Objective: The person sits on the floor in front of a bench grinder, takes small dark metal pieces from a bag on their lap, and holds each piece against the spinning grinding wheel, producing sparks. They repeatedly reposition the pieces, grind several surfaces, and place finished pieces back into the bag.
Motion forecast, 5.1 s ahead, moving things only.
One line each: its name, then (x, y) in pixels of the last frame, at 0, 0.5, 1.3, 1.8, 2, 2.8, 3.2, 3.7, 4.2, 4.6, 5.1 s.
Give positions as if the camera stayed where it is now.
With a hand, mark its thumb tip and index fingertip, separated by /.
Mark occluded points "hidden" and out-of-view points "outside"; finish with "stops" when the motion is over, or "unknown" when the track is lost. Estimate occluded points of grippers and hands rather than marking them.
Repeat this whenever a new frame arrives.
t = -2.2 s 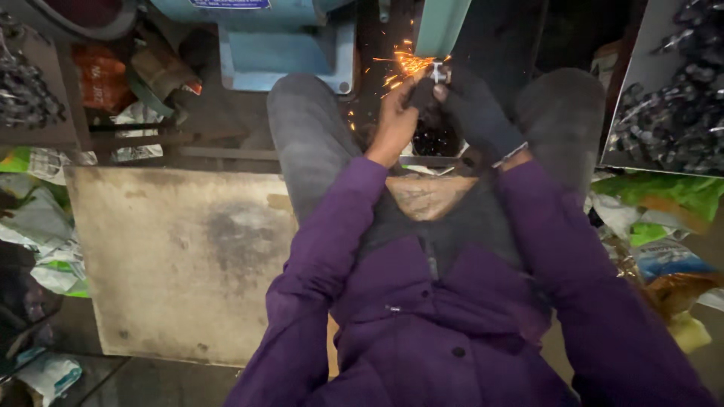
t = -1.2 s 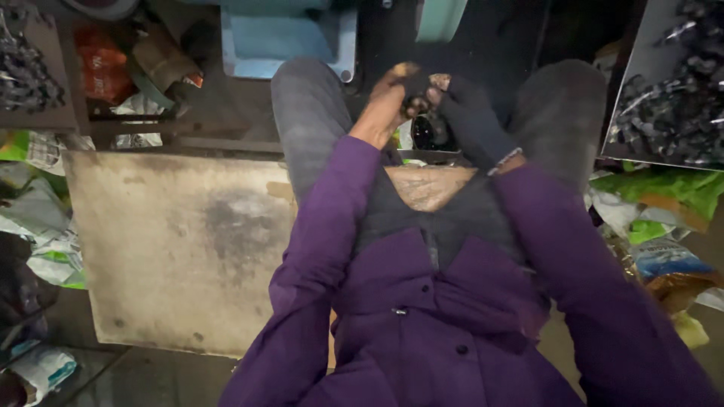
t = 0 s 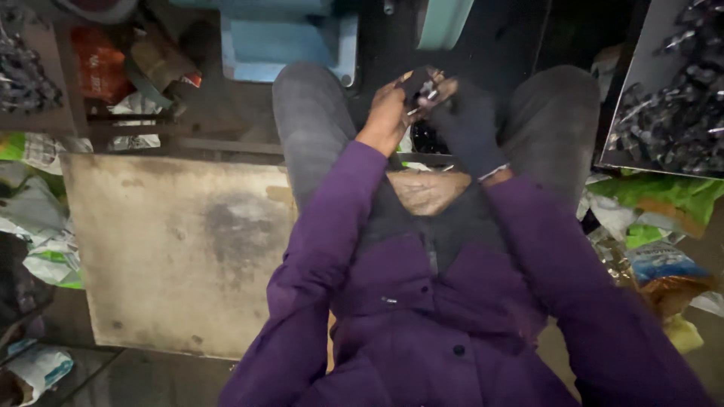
small dark metal piece: (430, 86) (478, 82) hidden hidden hidden hidden hidden hidden hidden hidden hidden
small dark metal piece: hidden hidden (427, 94) (437, 58) (438, 63) (438, 62) (423, 89) (440, 63) (425, 67) (434, 76) hidden
thin metal rod tool: (414, 111) hidden hidden hidden hidden hidden hidden (429, 99) (421, 104) (415, 108) (451, 154)
left hand: (412, 83)/(426, 70) (428, 126)/(449, 101) (419, 95)/(426, 76) (414, 93)/(426, 71) (419, 93)/(429, 73) (424, 79)/(442, 63) (412, 89)/(418, 69) (423, 91)/(434, 61) (418, 77)/(427, 70) (416, 86)/(428, 65) (435, 153)/(450, 137)
right hand: (426, 104)/(434, 95) (514, 66)/(515, 64) (453, 102)/(456, 92) (440, 73)/(432, 77) (442, 74)/(434, 76) (435, 82)/(433, 71) (438, 90)/(428, 88) (449, 79)/(445, 82) (423, 85)/(418, 87) (447, 74)/(449, 64) (602, 68)/(614, 59)

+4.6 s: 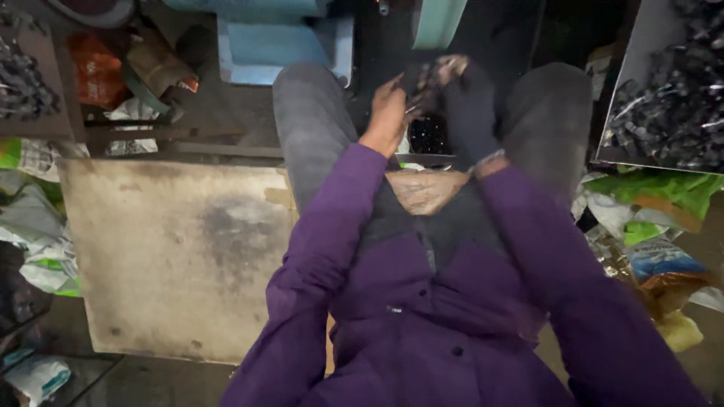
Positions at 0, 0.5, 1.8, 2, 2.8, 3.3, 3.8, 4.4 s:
small dark metal piece: hidden hidden (437, 72) (428, 74) (432, 78) (444, 57) (431, 62) (431, 76)
thin metal rod tool: (412, 109) (448, 154) hidden hidden hidden hidden hidden (413, 110)
left hand: (413, 87)/(424, 66) (432, 154)/(447, 137) (414, 98)/(424, 81) (418, 89)/(426, 74) (407, 98)/(420, 76) (431, 89)/(437, 58) (416, 80)/(422, 75) (415, 82)/(425, 71)
right hand: (443, 74)/(445, 64) (596, 66)/(608, 56) (436, 79)/(431, 76) (430, 95)/(432, 82) (434, 98)/(438, 82) (461, 55)/(448, 61) (423, 88)/(421, 88) (441, 70)/(438, 66)

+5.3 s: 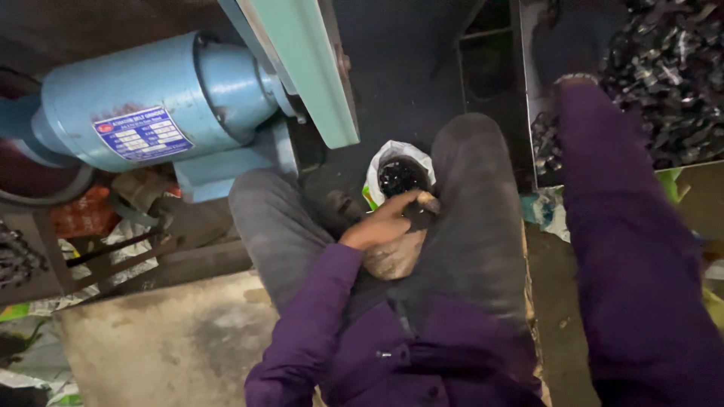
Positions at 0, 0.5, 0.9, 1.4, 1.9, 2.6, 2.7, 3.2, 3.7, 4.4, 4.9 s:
small dark metal piece: hidden hidden hidden (363, 166) (369, 139) (367, 138) (366, 142) (373, 129) (365, 145) (377, 122) hidden
thin metal rod tool: (396, 194) (412, 204) hidden hidden hidden hidden hidden hidden hidden hidden (411, 217)
left hand: (405, 224)/(425, 193) (391, 202)/(399, 171) (377, 164)/(380, 144) (354, 159)/(357, 149) (360, 166)/(359, 141) (356, 157)/(366, 134) (357, 165)/(361, 142) (372, 160)/(370, 133) (363, 156)/(367, 143) (367, 163)/(367, 133) (399, 214)/(404, 187)
right hand: (551, 26)/(564, 17) (536, 24)/(542, 15) (451, 79)/(469, 58) (367, 167)/(364, 175) (367, 153)/(362, 152) (369, 142)/(366, 149) (369, 157)/(367, 156) (379, 127)/(374, 133) (366, 160)/(367, 158) (381, 117)/(374, 117) (523, 52)/(537, 55)

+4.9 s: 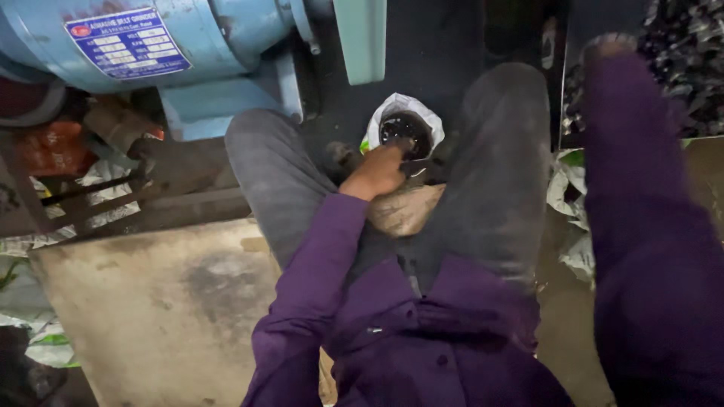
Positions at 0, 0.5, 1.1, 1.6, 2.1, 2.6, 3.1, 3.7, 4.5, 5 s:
small dark metal piece: hidden (420, 92) (373, 98) (383, 85) (375, 81) (377, 112) (385, 80) (373, 88) hidden hidden
thin metal rod tool: (417, 173) hidden hidden hidden hidden hidden (381, 117) hidden hidden hidden
left hand: (406, 169)/(413, 141) (386, 132)/(391, 98) (363, 120)/(365, 92) (368, 121)/(368, 91) (365, 100)/(380, 80) (366, 110)/(370, 87) (379, 104)/(385, 80) (371, 94)/(381, 87) (403, 150)/(421, 127) (414, 147)/(425, 118)
right hand: outside (440, 79)/(439, 76) (379, 111)/(370, 119) (385, 105)/(381, 96) (387, 81)/(383, 94) (386, 114)/(377, 109) (395, 96)/(388, 94) (373, 114)/(371, 117) (465, 64)/(473, 51) (570, 0)/outside

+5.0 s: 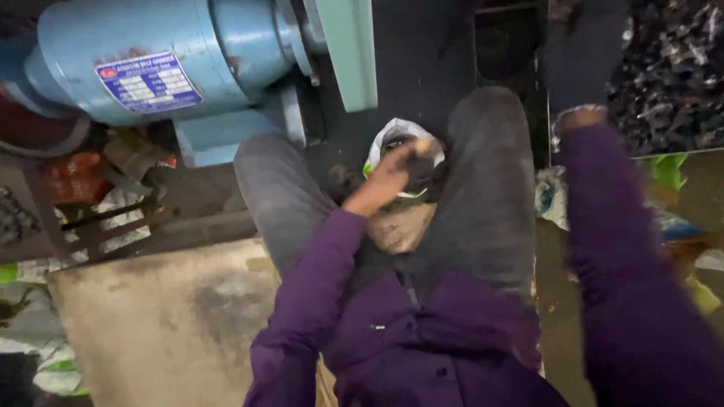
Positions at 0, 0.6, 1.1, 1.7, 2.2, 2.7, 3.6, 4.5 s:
small dark metal piece: hidden (369, 128) (378, 114) (373, 108) (372, 134) (383, 115) (384, 110) hidden
left hand: (411, 168)/(420, 141) (361, 143)/(359, 116) (369, 140)/(362, 117) (363, 124)/(376, 106) (363, 138)/(363, 113) (377, 141)/(375, 107) (368, 133)/(373, 106) (388, 151)/(394, 123)
right hand: (546, 32)/(560, 19) (379, 143)/(374, 150) (380, 131)/(377, 125) (383, 109)/(379, 116) (376, 140)/(371, 134) (384, 134)/(382, 128) (391, 104)/(386, 101) unknown

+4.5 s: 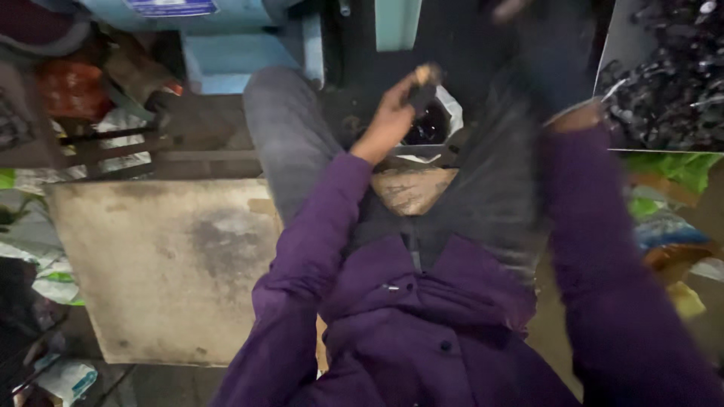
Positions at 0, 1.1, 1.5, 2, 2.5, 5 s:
small dark metal piece: hidden (403, 65) (401, 58) (398, 89) (408, 62) hidden
left hand: (412, 106)/(423, 75) (392, 81)/(400, 58) (386, 68)/(401, 53) (386, 83)/(395, 57) (395, 96)/(402, 54) (421, 86)/(432, 66)

